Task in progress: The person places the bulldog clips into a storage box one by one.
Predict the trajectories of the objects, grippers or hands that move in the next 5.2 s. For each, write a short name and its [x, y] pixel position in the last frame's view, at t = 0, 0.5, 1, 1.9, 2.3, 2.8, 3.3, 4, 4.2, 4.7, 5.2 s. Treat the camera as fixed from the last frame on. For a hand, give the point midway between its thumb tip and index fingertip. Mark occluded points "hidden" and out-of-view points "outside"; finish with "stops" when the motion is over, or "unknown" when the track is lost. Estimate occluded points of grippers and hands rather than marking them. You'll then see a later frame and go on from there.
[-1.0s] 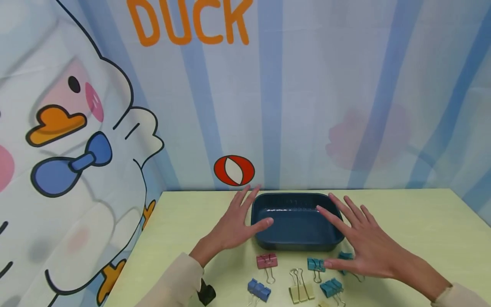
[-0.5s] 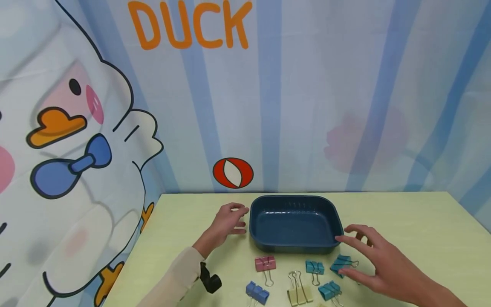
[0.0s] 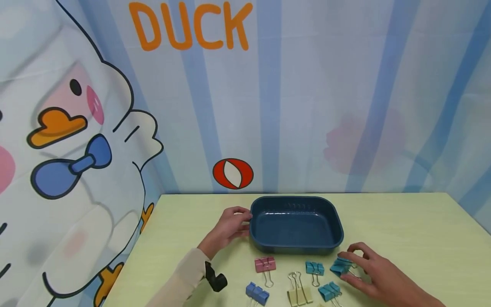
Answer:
teal bulldog clip: [341, 266] [340, 266] [344, 264] [315, 205] [306, 221] stops
teal bulldog clip: [330, 291] [330, 291] [330, 291] [330, 291] [330, 291] [330, 291] [330, 291] [330, 291] [332, 286] [332, 247] [309, 210]
right hand: [330, 259] [329, 263] [334, 260] [308, 205] [297, 202] [316, 253] [324, 278] [324, 280] [326, 275] [327, 242] [307, 207]

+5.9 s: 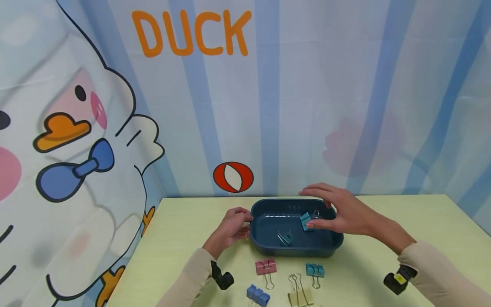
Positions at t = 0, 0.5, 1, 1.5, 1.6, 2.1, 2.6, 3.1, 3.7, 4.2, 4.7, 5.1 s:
teal bulldog clip: [315, 270] [315, 270] [315, 270] [316, 270] [316, 270] [322, 265] [323, 239] [309, 207] [316, 243] stops
right hand: [299, 205] [306, 246] [312, 267] [311, 264] [312, 264] [318, 260] [319, 234] [306, 206] [300, 201] [301, 232] [304, 267] [296, 277]

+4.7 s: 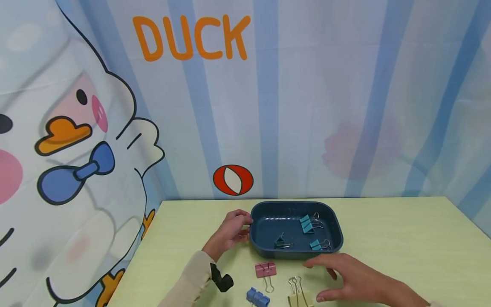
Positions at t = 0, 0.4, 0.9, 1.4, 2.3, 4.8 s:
yellow bulldog clip: [300, 300] [300, 300] [299, 298] [300, 289] [297, 211] [295, 231]
right hand: [304, 270] [296, 280] [295, 283] [296, 277] [297, 203] unknown

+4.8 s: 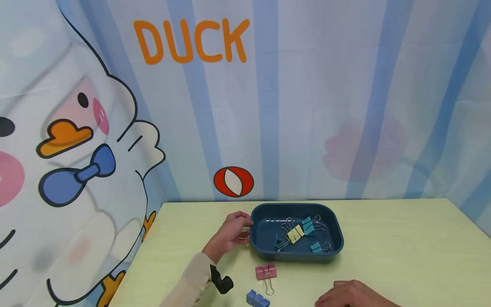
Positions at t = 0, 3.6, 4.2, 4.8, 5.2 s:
teal bulldog clip: hidden hidden [303, 260] [295, 208] [294, 239]

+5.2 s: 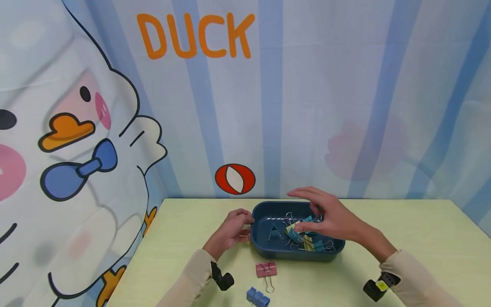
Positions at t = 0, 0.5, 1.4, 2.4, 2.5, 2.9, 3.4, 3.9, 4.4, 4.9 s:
pink bulldog clip: [266, 269] [266, 269] [266, 271] [272, 273] [273, 273] [274, 254] [287, 208] [287, 204] [281, 230] [281, 230]
right hand: [288, 207] [276, 259] [267, 263] [271, 265] [271, 264] [275, 247] [285, 206] [286, 195] [277, 213] [262, 266]

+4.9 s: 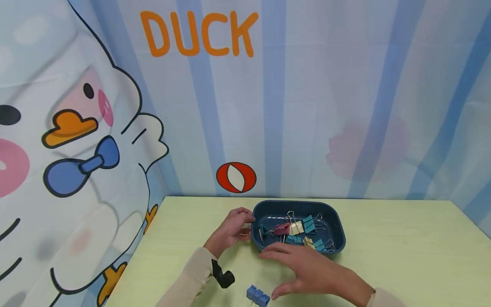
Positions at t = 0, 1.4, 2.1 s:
blue bulldog clip: [259, 296] [267, 272] [300, 208]
right hand: [263, 264] [269, 264] [298, 209]

